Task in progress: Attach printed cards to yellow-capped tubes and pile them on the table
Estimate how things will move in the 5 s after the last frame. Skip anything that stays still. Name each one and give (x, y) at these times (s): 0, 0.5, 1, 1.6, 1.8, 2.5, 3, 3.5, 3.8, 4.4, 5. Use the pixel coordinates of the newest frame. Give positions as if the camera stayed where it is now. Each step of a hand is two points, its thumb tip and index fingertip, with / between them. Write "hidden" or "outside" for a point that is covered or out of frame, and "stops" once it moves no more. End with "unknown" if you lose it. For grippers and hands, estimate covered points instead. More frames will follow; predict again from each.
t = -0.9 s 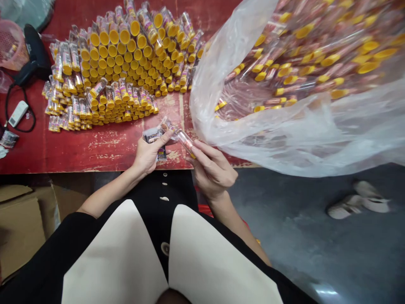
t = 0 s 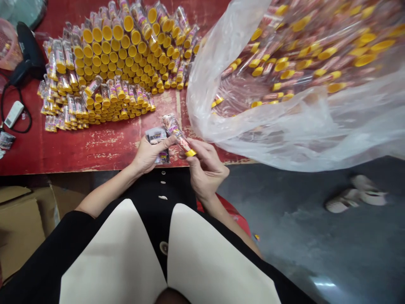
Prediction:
stack of printed cards: (157, 142) (164, 147) (152, 144) (82, 117) (78, 104) (152, 126) (169, 121) (163, 121) (159, 126) (161, 127) (163, 127)
yellow-capped tube: (180, 139) (181, 138) (168, 134) (108, 95) hidden hidden hidden hidden hidden hidden hidden
yellow-capped tube: hidden hidden hidden hidden hidden hidden (217, 124) (206, 126) (206, 126) (197, 131) (206, 135)
left hand: (179, 135)/(171, 137) (183, 139)/(178, 128) (169, 133)/(167, 126) (96, 107)/(84, 99) (95, 96)/(83, 83) (166, 117)/(164, 108) (197, 101)/(177, 114) (177, 103)/(164, 112) (181, 110)/(169, 118) (176, 103)/(167, 118) (178, 103)/(172, 120)
right hand: (185, 157)/(188, 143) (189, 148)/(194, 136) (177, 145)/(177, 135) (112, 97)/(109, 93) (161, 107)/(156, 99) (229, 57)/(232, 63) (200, 116)/(197, 124) (181, 122)/(184, 124) (182, 118)/(182, 121) (191, 136)/(197, 123) (203, 140)/(211, 125)

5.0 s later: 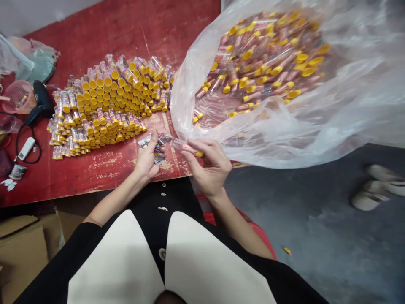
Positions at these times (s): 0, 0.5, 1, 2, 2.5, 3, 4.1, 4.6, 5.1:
stack of printed cards: (153, 146) (154, 150) (159, 153) (139, 154) (139, 161) (145, 152) (147, 158) (152, 161) (152, 159)
yellow-capped tube: (187, 149) (180, 148) (174, 144) (134, 63) hidden hidden hidden hidden hidden
yellow-capped tube: (198, 117) (198, 117) (198, 117) (198, 117) (198, 117) (205, 132) (171, 157) (175, 155) (178, 158)
left hand: (160, 127)/(159, 140) (165, 131)/(162, 143) (177, 144)/(171, 153) (144, 144)/(142, 141) (146, 148)/(146, 151) (153, 139)/(149, 144) (150, 140)/(150, 147) (157, 144)/(156, 152) (157, 142)/(157, 149)
right hand: (186, 153)/(188, 141) (185, 159)/(186, 143) (184, 152)/(181, 142) (143, 66)/(141, 63) (166, 125)/(161, 118) (189, 129)/(193, 133) (171, 162)/(171, 152) (168, 151)/(176, 157) (179, 168)/(179, 155)

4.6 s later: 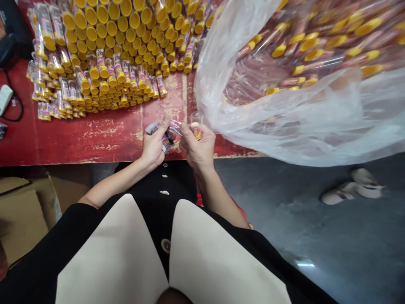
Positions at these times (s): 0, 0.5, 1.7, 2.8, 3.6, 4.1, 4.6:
stack of printed cards: (159, 136) (160, 133) (168, 135) (152, 123) (148, 123) (155, 126) (158, 126)
yellow-capped tube: (189, 132) (193, 135) (182, 126) hidden hidden hidden hidden
yellow-capped tube: hidden hidden hidden hidden (194, 121) (191, 134) (195, 129)
left hand: (171, 114)/(166, 125) (171, 111)/(168, 121) (183, 122)/(176, 114) (166, 107)/(159, 112) (159, 99)/(156, 119) (168, 104)/(165, 120) (175, 107)/(169, 111)
right hand: (184, 124)/(190, 134) (193, 148)/(197, 132) (188, 139)/(191, 127) (232, 77)/(237, 80) (183, 124)/(182, 113) (189, 140)/(190, 125) (198, 141)/(208, 123)

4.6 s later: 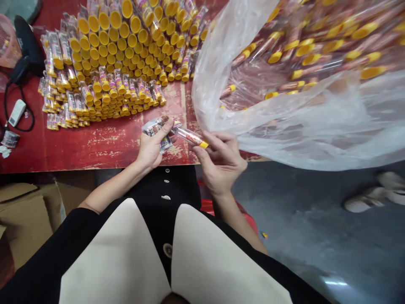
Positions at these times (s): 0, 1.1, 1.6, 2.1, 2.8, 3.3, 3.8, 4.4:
stack of printed cards: (157, 133) (165, 131) (147, 133) (156, 126) (155, 132) (157, 132) (161, 135) (162, 136)
yellow-capped tube: (190, 137) (182, 121) (168, 92) stops
yellow-capped tube: (228, 90) (228, 90) (231, 95) (235, 99) (203, 122) (196, 133) (203, 135) (199, 141)
left hand: (173, 116)/(168, 119) (185, 125)/(175, 107) (152, 123)/(151, 119) (170, 116)/(163, 119) (165, 106)/(162, 120) (164, 104)/(165, 116) (175, 111)/(171, 125) (176, 114)/(171, 127)
right hand: (196, 147)/(203, 130) (188, 128)/(188, 119) (190, 97)/(185, 83) (219, 102)/(220, 102) (184, 119)/(180, 120) (187, 143)/(192, 130) (207, 145)/(214, 128) (204, 152)/(212, 135)

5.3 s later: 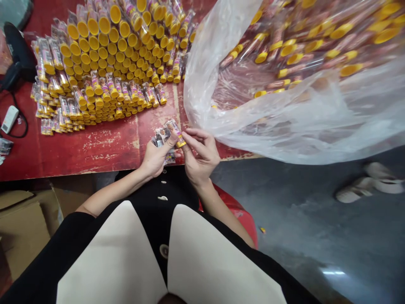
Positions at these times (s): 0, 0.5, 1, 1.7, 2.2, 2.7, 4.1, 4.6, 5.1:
stack of printed cards: (163, 142) (150, 126) (150, 131) (159, 145) (156, 139) (157, 139) (152, 132) (156, 137) (155, 144)
yellow-capped tube: (176, 133) (160, 93) stops
yellow-capped tube: hidden hidden hidden (187, 136) (193, 155) (200, 155) (187, 148) (195, 148) (197, 154)
left hand: (180, 132)/(176, 136) (154, 119)/(155, 115) (162, 120)/(158, 122) (177, 132)/(172, 138) (173, 132)/(166, 131) (171, 129)/(167, 132) (168, 119)/(159, 117) (171, 126)/(164, 123) (172, 136)/(165, 132)
right hand: (183, 144)/(181, 133) (164, 95)/(161, 88) (226, 65)/(227, 68) (170, 137)/(170, 134) (181, 146)/(178, 140) (185, 140)/(180, 139) (182, 154)/(186, 143) (192, 154)/(197, 142) (202, 165)/(205, 155)

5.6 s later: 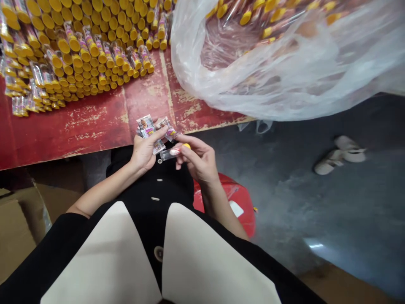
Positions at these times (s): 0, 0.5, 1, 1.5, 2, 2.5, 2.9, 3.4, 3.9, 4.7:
stack of printed cards: (149, 133) (149, 132) (160, 131) (148, 109) (119, 100) (160, 76) (172, 94) (158, 104) stops
yellow-capped tube: (175, 151) (192, 143) (182, 136) (170, 111) (146, 61) stops
yellow-capped tube: hidden hidden hidden hidden hidden hidden (213, 90) (200, 97) (227, 90) (191, 102)
left hand: (168, 126)/(158, 119) (167, 122)/(160, 120) (181, 128)/(174, 124) (168, 98)/(161, 100) (128, 87)/(127, 93) (175, 64)/(170, 78) (189, 79)/(184, 87) (181, 89)/(169, 104) (171, 79)/(165, 103) (177, 83)/(168, 103)
right hand: (182, 148)/(178, 138) (195, 146)/(196, 138) (187, 152)/(191, 133) (176, 111)/(176, 102) (194, 13)/(192, 6) unknown

